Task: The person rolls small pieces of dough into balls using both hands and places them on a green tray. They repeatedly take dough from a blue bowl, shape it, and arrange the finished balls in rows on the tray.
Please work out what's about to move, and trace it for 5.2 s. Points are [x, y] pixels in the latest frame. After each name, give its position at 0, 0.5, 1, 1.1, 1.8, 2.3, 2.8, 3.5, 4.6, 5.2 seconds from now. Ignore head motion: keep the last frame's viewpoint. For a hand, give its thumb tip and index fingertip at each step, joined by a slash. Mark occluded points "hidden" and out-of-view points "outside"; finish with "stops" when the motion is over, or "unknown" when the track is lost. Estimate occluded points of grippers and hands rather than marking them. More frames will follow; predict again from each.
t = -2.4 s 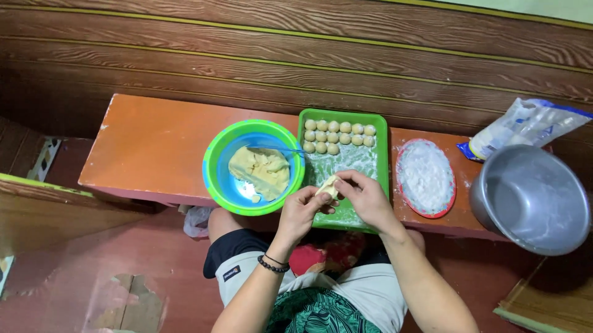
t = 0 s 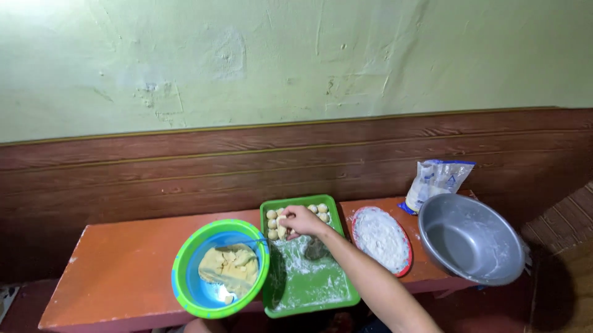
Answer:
small piece of pale yellow dough: [282, 221] [284, 227] [281, 232] [288, 230] [292, 272] [291, 276] [292, 282] [295, 282] [281, 286] [286, 290]
right hand: [281, 222]/[281, 218] [282, 219]/[282, 215] [280, 226]/[281, 221] [290, 224]/[286, 221] [293, 271]/[289, 260] [302, 277]/[297, 254] [298, 283]/[292, 274] [301, 284]/[294, 274] [279, 285]/[274, 280] [293, 289]/[284, 280]

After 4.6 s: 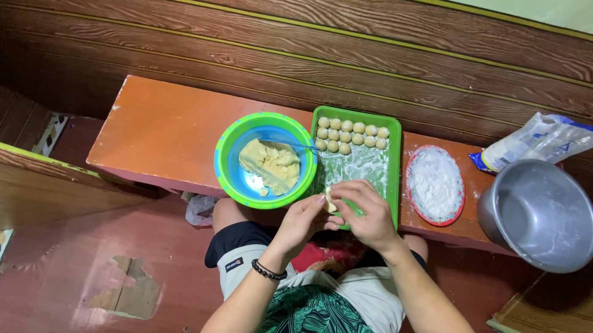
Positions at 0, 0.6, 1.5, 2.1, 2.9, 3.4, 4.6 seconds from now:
small piece of pale yellow dough: [330, 201] [334, 206] [339, 215] [346, 202] [350, 202] [352, 203] [363, 201]
left hand: [325, 195]/[337, 202] [333, 197]/[340, 197] [343, 214]/[348, 214] [353, 210]/[350, 211] [341, 202]/[346, 190] [342, 202]/[344, 196] [360, 226]/[359, 215]
right hand: [331, 200]/[327, 194] [341, 208]/[336, 197] [343, 222]/[340, 209] [357, 203]/[353, 194] [364, 207]/[361, 194] [365, 203]/[363, 194] [369, 186]/[374, 167]

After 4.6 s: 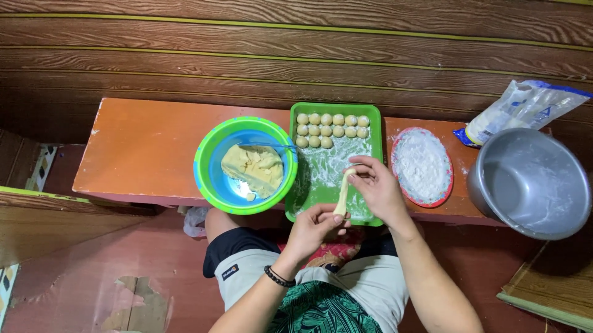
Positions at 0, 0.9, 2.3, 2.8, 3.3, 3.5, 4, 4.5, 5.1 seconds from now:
small piece of pale yellow dough: [344, 192] [330, 199] [335, 193] [327, 195] [332, 193] [333, 192] [337, 188] [328, 194] [330, 196]
left hand: [344, 217]/[343, 206] [329, 204]/[331, 197] [329, 200]/[335, 194] [329, 204]/[328, 190] [331, 203]/[332, 195] [332, 205]/[334, 196] [324, 200]/[331, 195] [331, 203]/[328, 189] [332, 205]/[330, 198]
right hand: [347, 177]/[350, 157] [329, 206]/[328, 192] [332, 186]/[331, 175] [330, 196]/[327, 178] [333, 194]/[329, 186] [330, 193]/[330, 178] [337, 179]/[343, 167] [334, 199]/[332, 177] [334, 192]/[333, 181]

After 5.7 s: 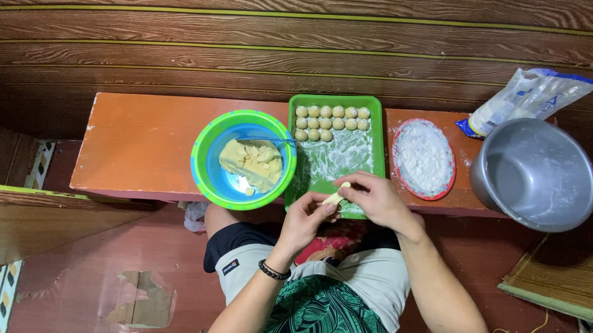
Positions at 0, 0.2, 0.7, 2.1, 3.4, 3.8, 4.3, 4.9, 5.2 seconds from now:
small piece of pale yellow dough: [336, 194] [337, 193] [335, 188] [333, 191] [329, 193] [326, 193] [321, 178] [329, 193] [328, 194]
left hand: [334, 206]/[334, 198] [339, 206]/[340, 196] [332, 200]/[335, 192] [336, 196]/[335, 184] [325, 199]/[324, 188] [314, 195]/[313, 182] [327, 194]/[317, 171] [326, 198]/[326, 186] [332, 209]/[328, 186]
right hand: [339, 190]/[334, 181] [337, 191]/[334, 174] [338, 181]/[339, 169] [335, 190]/[334, 179] [342, 194]/[340, 180] [348, 195]/[343, 183] [333, 196]/[325, 180] [332, 197]/[332, 182] [336, 194]/[334, 180]

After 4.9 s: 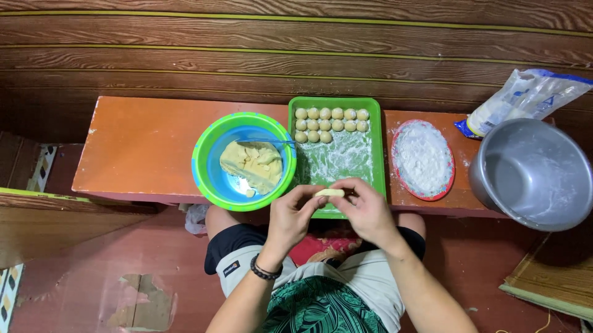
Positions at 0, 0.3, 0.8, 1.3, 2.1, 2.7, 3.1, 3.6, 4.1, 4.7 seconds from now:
small piece of pale yellow dough: [330, 192] [328, 193] [331, 193] [327, 188] [322, 183] [329, 193] [329, 190] [328, 187] [326, 178] [327, 192]
left hand: [327, 198]/[326, 186] [332, 209]/[328, 185] [325, 197]/[329, 184] [320, 197]/[318, 182] [325, 193]/[317, 174] [327, 197]/[325, 184] [322, 198]/[319, 182] [309, 187]/[308, 177] [322, 192]/[315, 178] [327, 193]/[322, 180]
right hand: [332, 197]/[333, 182] [336, 194]/[335, 180] [339, 194]/[334, 183] [346, 186]/[342, 172] [340, 201]/[337, 178] [332, 200]/[330, 185] [341, 190]/[338, 178] [348, 188]/[344, 175] [333, 201]/[334, 181] [324, 201]/[326, 181]

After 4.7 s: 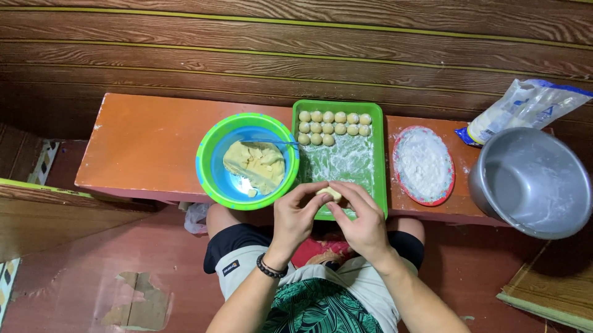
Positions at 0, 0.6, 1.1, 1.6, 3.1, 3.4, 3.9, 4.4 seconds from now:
small piece of pale yellow dough: [330, 193] [332, 196] [330, 189] [326, 175] [329, 199] [334, 191] [333, 182] [327, 186]
left hand: [330, 195]/[326, 181] [329, 201]/[329, 188] [317, 194]/[317, 182] [320, 190]/[314, 172] [329, 199]/[328, 190] [328, 194]/[328, 180] [325, 191]/[320, 171] [327, 195]/[322, 179]
right hand: [327, 203]/[329, 183] [340, 198]/[338, 185] [346, 190]/[345, 177] [341, 199]/[354, 164] [334, 204]/[333, 192] [342, 196]/[343, 187] [347, 195]/[350, 174] [347, 206]/[353, 179]

